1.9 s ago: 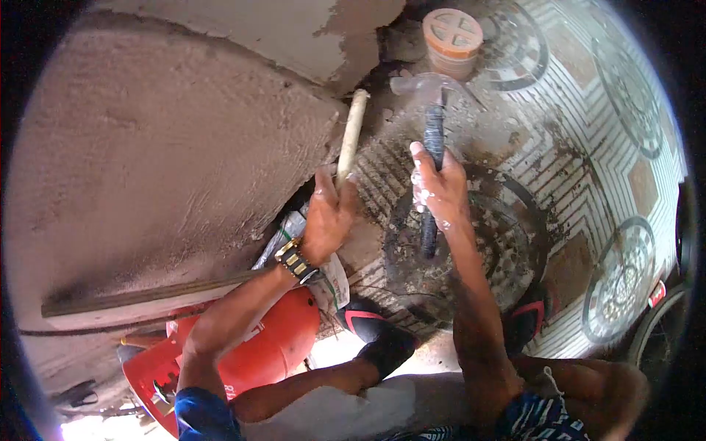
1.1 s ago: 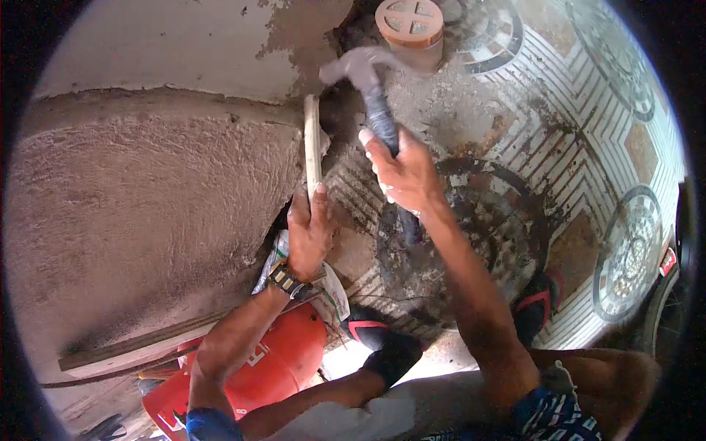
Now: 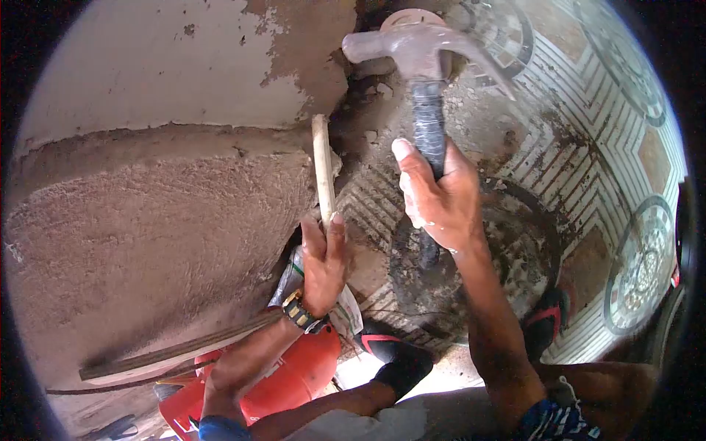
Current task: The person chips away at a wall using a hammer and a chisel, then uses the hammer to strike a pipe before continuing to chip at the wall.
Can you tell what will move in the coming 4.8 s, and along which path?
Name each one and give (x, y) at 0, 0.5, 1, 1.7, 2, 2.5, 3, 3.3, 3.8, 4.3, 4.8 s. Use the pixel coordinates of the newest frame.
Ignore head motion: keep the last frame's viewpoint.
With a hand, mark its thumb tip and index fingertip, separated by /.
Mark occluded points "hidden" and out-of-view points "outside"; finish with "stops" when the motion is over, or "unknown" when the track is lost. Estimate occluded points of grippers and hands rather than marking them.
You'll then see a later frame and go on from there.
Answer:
claw hammer with black taped handle: (429, 130) (409, 142) (421, 143) (386, 156) (388, 143) (388, 153) (430, 142) (427, 116) outside (414, 114) (481, 102)
pale wooden stick chisel: (324, 171) (319, 173) (318, 171) (318, 173) (315, 176) (318, 170) (355, 160) (379, 153) (386, 135) (371, 142) (377, 149)
left hand: (339, 220)/(334, 230) (333, 218)/(333, 227) (328, 214)/(330, 218) (331, 215)/(332, 221) (329, 217)/(335, 223) (332, 208)/(338, 214) (362, 205)/(351, 208) (411, 200)/(391, 189) (412, 166)/(407, 166) (412, 168)/(405, 168) (412, 167)/(419, 172)
right hand: (397, 150)/(405, 162) (378, 160)/(388, 170) (384, 156)/(388, 167) (369, 169)/(384, 173) (367, 156)/(383, 161) (378, 169)/(396, 167) (402, 162)/(418, 167) (399, 146)/(415, 142) (240, 15)/outside (448, 104)/(429, 87) (503, 106)/(497, 90)

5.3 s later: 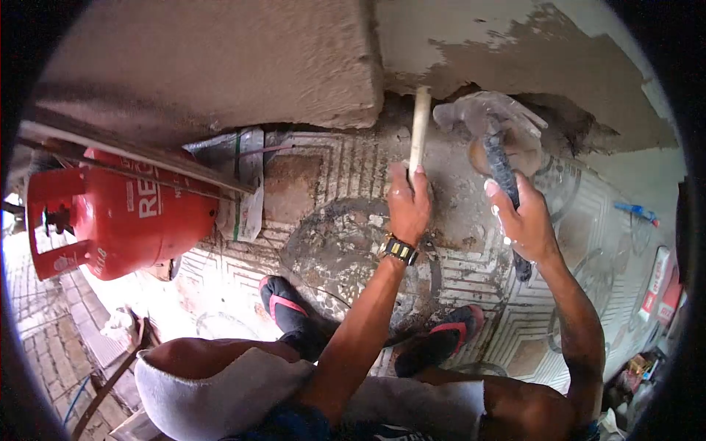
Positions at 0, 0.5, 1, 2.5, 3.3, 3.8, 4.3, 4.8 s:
claw hammer with black taped handle: (503, 176) (479, 141) (452, 148) (466, 150) (456, 150) (445, 141) (449, 149) (491, 143)
pale wooden stick chisel: (419, 135) (410, 136) (408, 140) (407, 136) (404, 140) (401, 134) (400, 140) (401, 128)
left hand: (419, 169)/(414, 173) (410, 169)/(408, 171) (411, 168)/(413, 172) (408, 169)/(407, 171) (403, 174)/(401, 173) (404, 163)/(404, 162) (402, 167)/(405, 173) (398, 165)/(397, 164)
right hand: (490, 189)/(496, 189) (454, 149)/(462, 151) (439, 145)/(456, 148) (449, 156)/(459, 155) (440, 156)/(448, 161) (432, 140)/(447, 139) (430, 145)/(443, 150) (468, 151)/(467, 158)

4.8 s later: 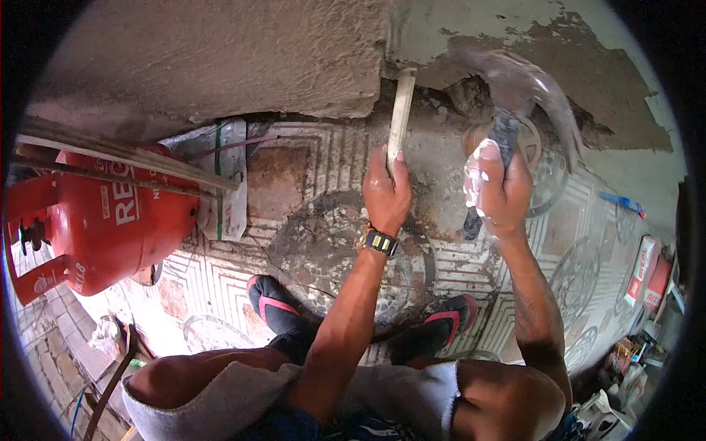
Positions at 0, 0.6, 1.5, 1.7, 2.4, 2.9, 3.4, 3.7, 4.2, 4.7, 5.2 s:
claw hammer with black taped handle: (503, 141) (513, 152) (464, 149) (480, 139) (465, 136) (481, 143) (560, 137) (515, 122) (577, 142) (483, 128) (520, 146)
pale wooden stick chisel: (399, 119) (398, 120) (410, 130) (396, 120) (395, 116) (404, 120) (406, 106) (403, 110) (402, 108) (414, 127) (400, 118)
left hand: (397, 158)/(394, 157) (399, 158)/(394, 150) (404, 170)/(398, 160) (394, 161)/(388, 151) (398, 155)/(392, 148) (405, 160)/(400, 154) (412, 157)/(405, 148) (411, 160)/(405, 155) (411, 159)/(405, 155) (409, 172)/(401, 163) (397, 157)/(391, 146)
right hand: (482, 148)/(477, 154) (470, 151)/(461, 154) (449, 151)/(445, 159) (464, 141)/(460, 155) (452, 135)/(451, 143) (466, 143)/(467, 146) (543, 142)/(508, 147) (494, 128)/(482, 132) (565, 146)/(522, 147) (469, 139)/(463, 147) (494, 152)/(484, 153)

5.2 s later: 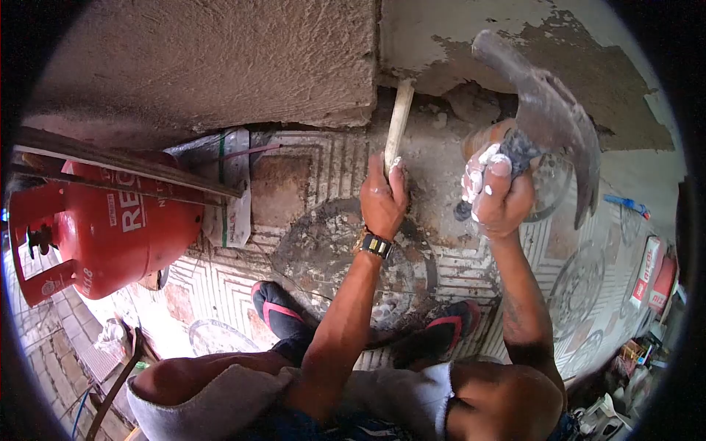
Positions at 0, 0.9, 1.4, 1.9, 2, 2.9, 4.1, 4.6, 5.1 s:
claw hammer with black taped handle: (514, 152) (498, 154) (457, 140) (438, 153) (445, 160) (452, 216) (453, 222) (452, 214) (452, 216)
pale wooden stick chisel: (397, 126) (396, 123) (394, 124) (393, 141) (394, 143) (402, 149) (409, 146) (409, 143) (403, 144)
left hand: (395, 165)/(389, 155) (400, 163)/(397, 160) (401, 162)/(397, 160) (399, 168)/(395, 171) (400, 171)/(396, 175) (404, 182)/(398, 192) (416, 182)/(402, 185) (411, 186)/(395, 179) (404, 187)/(390, 182)
right hand: (488, 159)/(478, 161) (456, 147)/(451, 150) (453, 136)/(454, 146) (422, 150)/(432, 156) (433, 158)/(439, 162) (445, 200)/(444, 211) (441, 202)/(445, 224) (440, 203)/(444, 212) (438, 203)/(445, 214)

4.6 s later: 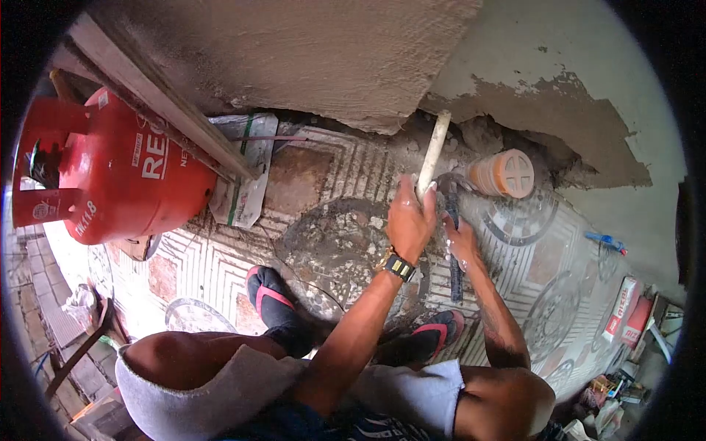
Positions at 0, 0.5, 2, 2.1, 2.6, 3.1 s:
claw hammer with black taped handle: (452, 226) (452, 227) (501, 171) (538, 174) (525, 180) (484, 168)
left hand: (430, 189)/(416, 182) (425, 188)/(412, 183) (435, 184)/(428, 192) stops
right hand: (444, 214)/(444, 225) (443, 214)/(445, 226) (501, 155)/(482, 174) (550, 161)/(517, 176) (533, 175)/(498, 180) (478, 154)/(469, 177)

